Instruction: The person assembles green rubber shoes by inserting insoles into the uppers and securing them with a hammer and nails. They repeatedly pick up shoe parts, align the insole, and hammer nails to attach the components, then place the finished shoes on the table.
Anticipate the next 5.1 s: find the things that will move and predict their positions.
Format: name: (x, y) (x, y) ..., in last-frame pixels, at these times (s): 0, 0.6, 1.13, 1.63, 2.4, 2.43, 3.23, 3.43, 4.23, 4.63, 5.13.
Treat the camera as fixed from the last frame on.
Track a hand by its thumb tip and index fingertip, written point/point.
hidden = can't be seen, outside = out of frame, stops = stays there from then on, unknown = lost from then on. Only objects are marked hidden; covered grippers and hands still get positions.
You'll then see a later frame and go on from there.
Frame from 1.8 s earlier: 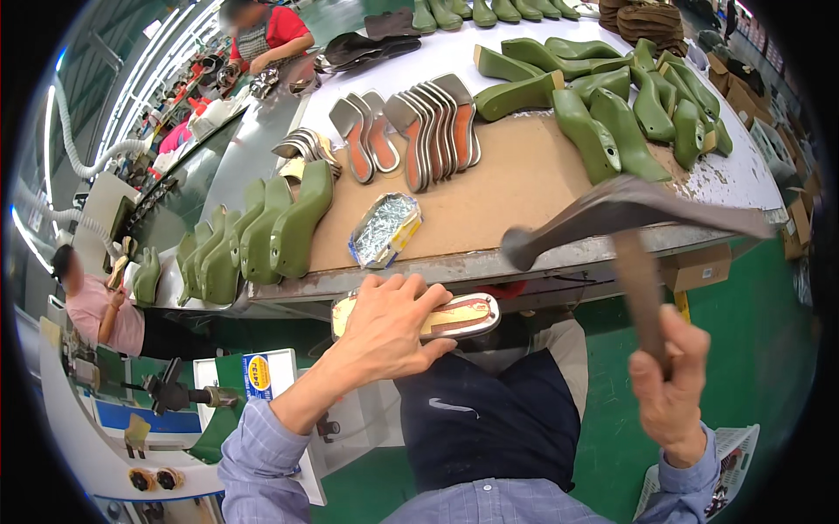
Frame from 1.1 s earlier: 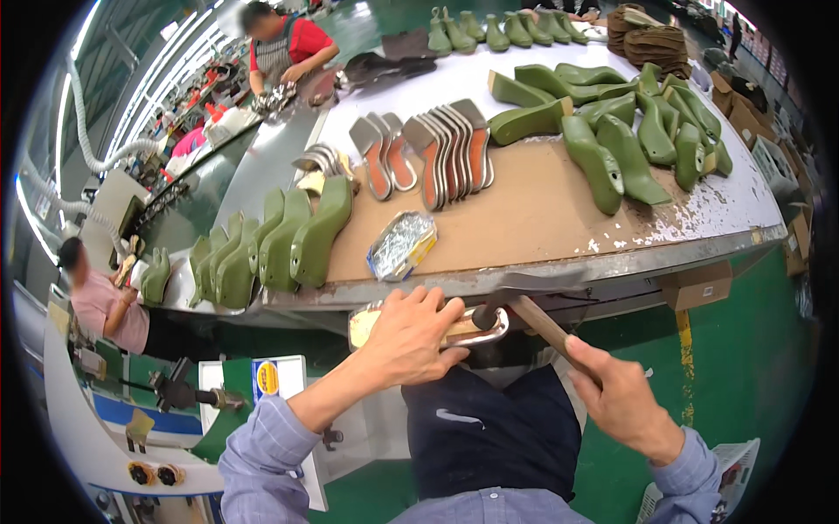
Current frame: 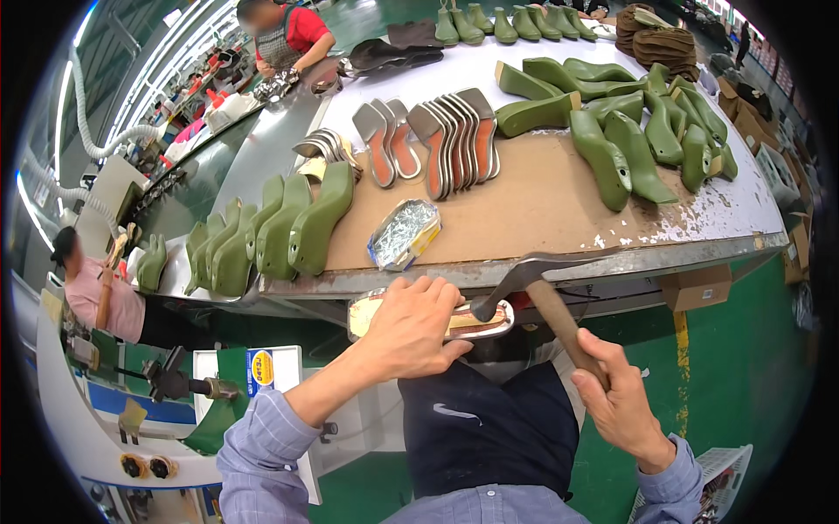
hammer with wooden handle: (557, 314) (569, 222) (575, 233) stops
green shoe last with insole: (430, 316) (431, 308) (342, 229) (358, 208) (358, 208) (358, 208) (358, 208) (358, 208) (358, 208) (358, 208) (267, 223)
green shoe last with insole: (321, 220) (321, 220) (321, 220) (321, 220) (321, 220) (321, 220) (321, 220) (321, 220) (321, 220) (321, 220) (248, 221)
green shoe last with insole: (282, 229) (282, 229) (282, 229) (282, 229) (282, 229) (282, 229) (282, 229) (282, 229) (256, 228) (224, 233) (224, 233)
green shoe last with insole: (264, 216) (264, 216) (264, 216) (264, 216) (264, 216) (264, 216) (264, 216) (264, 216) (230, 218) (204, 224) (204, 224)
green shoe last with insole: (233, 255) (233, 255) (233, 255) (233, 255) (233, 255) (233, 255) (234, 236) (202, 238) (192, 234) stops
green shoe last with insole: (220, 240) (220, 240) (220, 240) (220, 240) (220, 240) (220, 240) (219, 221) (187, 237) (179, 236) stops
green shoe last with insole: (207, 254) (207, 254) (207, 254) (197, 243) (183, 252) (184, 250) (173, 243) stops
green shoe last with insole: (195, 253) (195, 253) (195, 253) (183, 249) (167, 255) stops
left hand: (465, 345)/(455, 306) (454, 326)/(449, 271) (342, 255)/(324, 261) (202, 265)/(195, 267) (186, 260)/(174, 268) (185, 260)/(172, 268) (240, 259)/(221, 260) (211, 254)/(192, 257) (250, 240)/(232, 246) (364, 257)/(332, 237) (264, 252)/(242, 251)
right hand: (577, 379)/(585, 335) (602, 270)/(595, 241) (600, 266)/(597, 241) (519, 260)/(516, 233) (511, 251)/(515, 236) (512, 251)/(515, 237) (509, 256)/(507, 241) (508, 255)/(503, 241) (511, 268)/(511, 252) (511, 270)/(511, 253) (502, 271)/(505, 252)

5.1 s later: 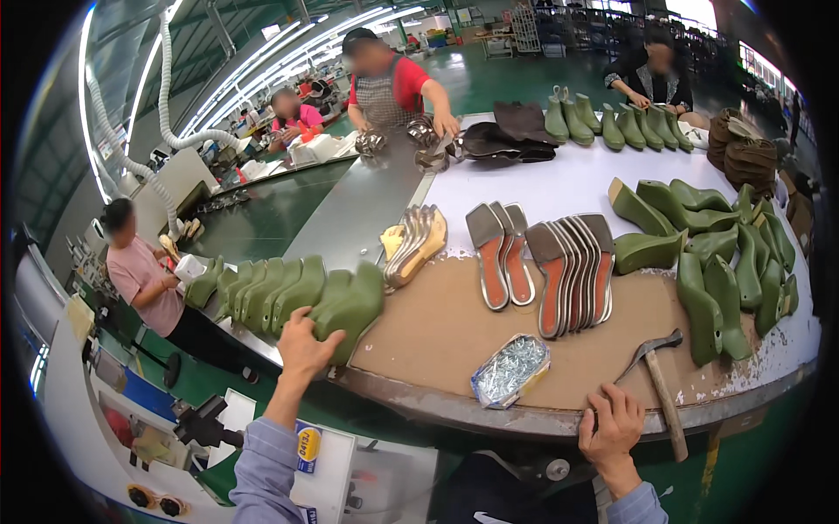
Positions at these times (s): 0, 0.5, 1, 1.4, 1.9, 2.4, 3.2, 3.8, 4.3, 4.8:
green shoe last with insole: (328, 299) (313, 314) stops
small stack of insoles: (414, 242) (412, 233) (472, 267) (476, 265) (469, 267) stops
orange and grey insole: hidden hidden hidden hidden (418, 256) (545, 415) (542, 442) (512, 447) (515, 444) (516, 456)
green shoe last: (751, 271) (751, 271) (751, 271) (751, 271) (750, 265) (773, 286) (542, 475) (514, 474) (513, 474) (523, 478)
left hand: (339, 337)/(314, 327) (417, 251)/(380, 240) (459, 266)/(464, 276) (458, 263)/(452, 259) (413, 252)/(424, 252) (520, 400)/(554, 393) (473, 417)/(473, 391) (507, 369)/(502, 351) (515, 356)/(514, 348) (561, 462)/(569, 454)
right hand: (588, 415)/(595, 398) (583, 419)/(589, 401) (586, 417)/(591, 403) (740, 342)/(753, 333) (736, 296)/(759, 277) (787, 334)/(778, 320) (571, 484)/(600, 458) (555, 484)/(574, 458) (552, 482)/(571, 456) (561, 483)/(581, 452)

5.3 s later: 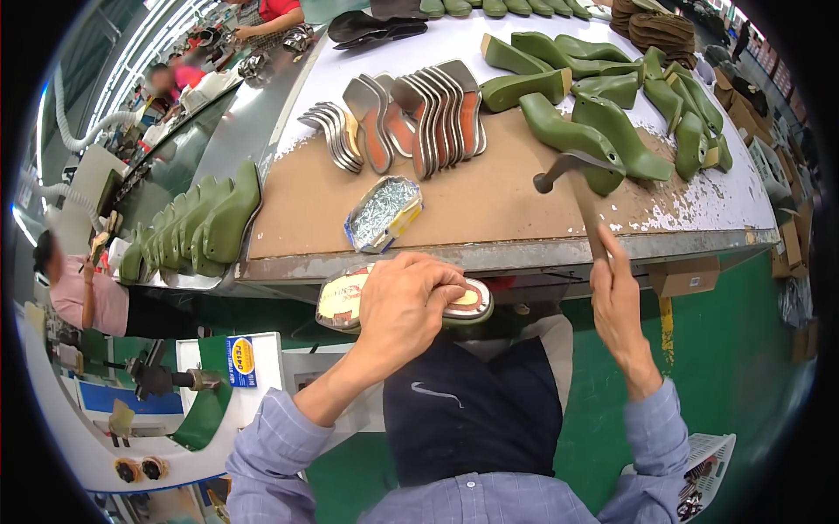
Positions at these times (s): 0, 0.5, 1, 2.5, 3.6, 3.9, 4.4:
hammer with wooden handle: (587, 214) (602, 292) (566, 333) (611, 295) (520, 234) stops
green shoe last: (409, 314) (408, 314) (415, 315) (410, 319) (276, 190) (261, 208) (261, 208)
green shoe last: (572, 140) (572, 140) (572, 140) (572, 140) (568, 136) (565, 138) (587, 128)
orange and grey insole: hidden hidden hidden (417, 126) (417, 126) (413, 116) (385, 85)
left hand: (456, 289)/(455, 289) (464, 298)/(460, 290) (443, 328)/(439, 278) (454, 323)/(438, 280) (296, 188)/(281, 172) (429, 132)/(418, 122) (420, 88)/(399, 79)
right hand: (596, 269)/(598, 236) (600, 371)/(624, 330) (573, 372)/(571, 347) (588, 374)/(610, 337) (598, 165)/(613, 150) (592, 172)/(609, 156) (610, 167)/(617, 159)

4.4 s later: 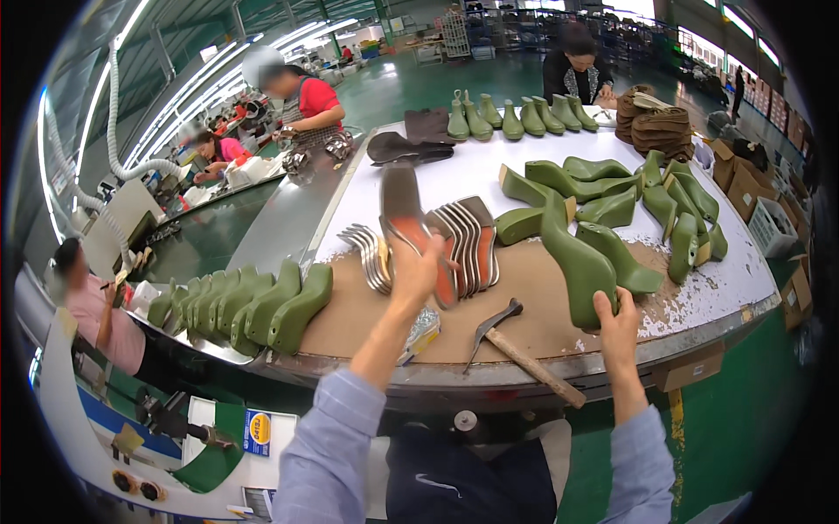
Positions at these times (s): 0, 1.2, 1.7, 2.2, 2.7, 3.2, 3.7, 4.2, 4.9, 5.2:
hammer with wooden handle: (520, 358) (520, 358) (520, 358) (520, 358) (560, 377) (524, 413) (553, 425) (537, 407) (514, 434) (577, 344)
green shoe last: (578, 262) (424, 417) (417, 418) (420, 417) (420, 418) (421, 415) (423, 421) (421, 419) (425, 418) (456, 389)
orange and grey insole: (416, 233) (414, 401) (408, 403) (414, 408) (417, 408) (418, 407) (423, 410) (419, 410) (422, 409) (444, 380)
left hand: (443, 235)/(427, 222) (417, 327)/(413, 322) (408, 310)/(412, 302) (465, 405)/(465, 400) (460, 406)/(461, 399) (468, 416)/(463, 401) (448, 434)/(454, 399) (449, 433)/(454, 400) (449, 433)/(455, 398) (445, 402)/(446, 356)
right hand: (596, 294)/(605, 284) (467, 431)/(466, 414) (466, 428)/(467, 413) (523, 395)/(522, 369) (572, 424)/(581, 392) (553, 464)/(552, 433) (566, 470)/(579, 436) (571, 455)/(575, 423) (548, 464)/(545, 439) (596, 376)/(590, 356)

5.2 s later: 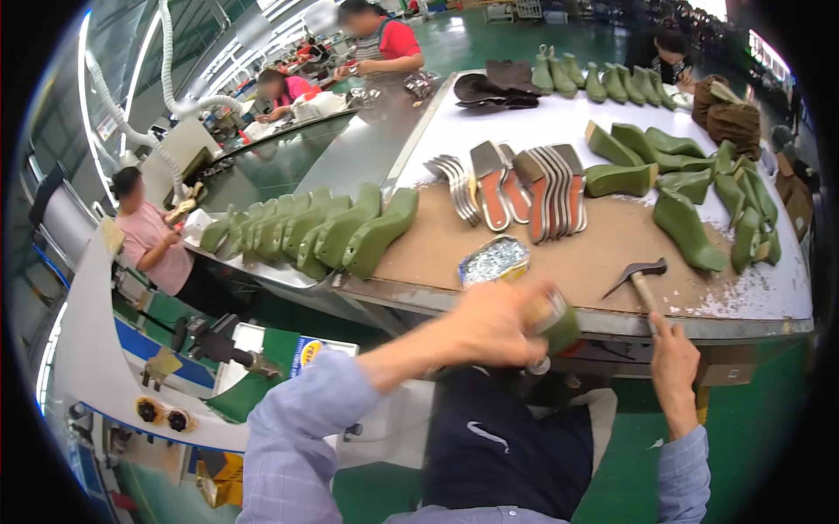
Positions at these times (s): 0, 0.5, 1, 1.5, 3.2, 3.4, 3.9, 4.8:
small stack of insoles: (455, 186) (455, 186) (443, 174) (444, 178) (449, 169) stops
green shoe last: (540, 325) (395, 236) (387, 240) stops
green shoe last: (687, 229) (687, 229) (684, 222) (621, 219) stops
green shoe last: (684, 183) (684, 183) (684, 183) (677, 170) (444, 272) (341, 371) (469, 303) (492, 349)
orange and grey insole: hidden hidden hidden hidden hidden (332, 326) (460, 283) (468, 319)
left hand: (526, 338)/(531, 289) (387, 261)/(362, 245) (456, 191)/(429, 174) (444, 184)/(440, 174) (418, 245)/(467, 235) (331, 351)/(362, 334) (379, 289)/(431, 238) (460, 245)/(457, 243)
right hand: (657, 338)/(655, 315) (650, 329)/(653, 307) (699, 262)/(716, 244) (659, 198)/(668, 189) (503, 203)/(494, 183) (462, 206)/(461, 197) (511, 367)/(538, 305) (494, 356)/(506, 323)

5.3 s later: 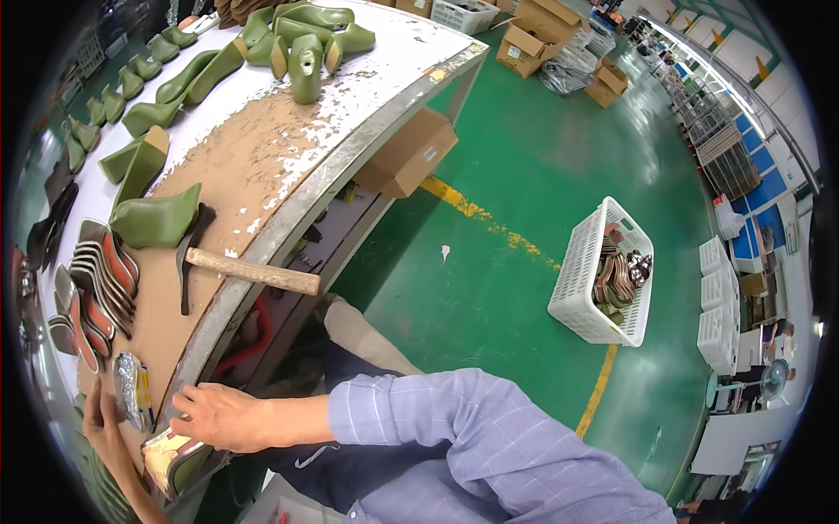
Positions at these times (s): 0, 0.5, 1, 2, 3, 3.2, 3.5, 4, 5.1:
hammer with wooden handle: (239, 267) (239, 267) (231, 246) (277, 306) (267, 294) (215, 349) (248, 372) (264, 307) (278, 220)
green shoe last: (187, 466) (187, 455) (191, 455) (200, 457) (203, 452) (203, 455) (200, 454) (208, 456) (106, 430)
orange and grey insole: (169, 452) (175, 448) (181, 448) (188, 449) (192, 444) (191, 447) (188, 446) (196, 450) hidden
left hand: (102, 393)/(100, 380) (185, 420)/(181, 414) (203, 422)/(198, 412) (220, 441)/(182, 417) (225, 436)/(187, 417) (223, 437)/(186, 419) (220, 436)/(183, 419) (232, 433)/(189, 412) (125, 453)/(108, 456)
right hand: (213, 436)/(183, 423) (236, 425)/(188, 368) (276, 277)/(242, 251) (325, 374)/(301, 322) (311, 410)/(260, 372) (276, 401)/(228, 364) (304, 407)/(265, 380) (289, 322)/(260, 319) (134, 221)/(144, 204)

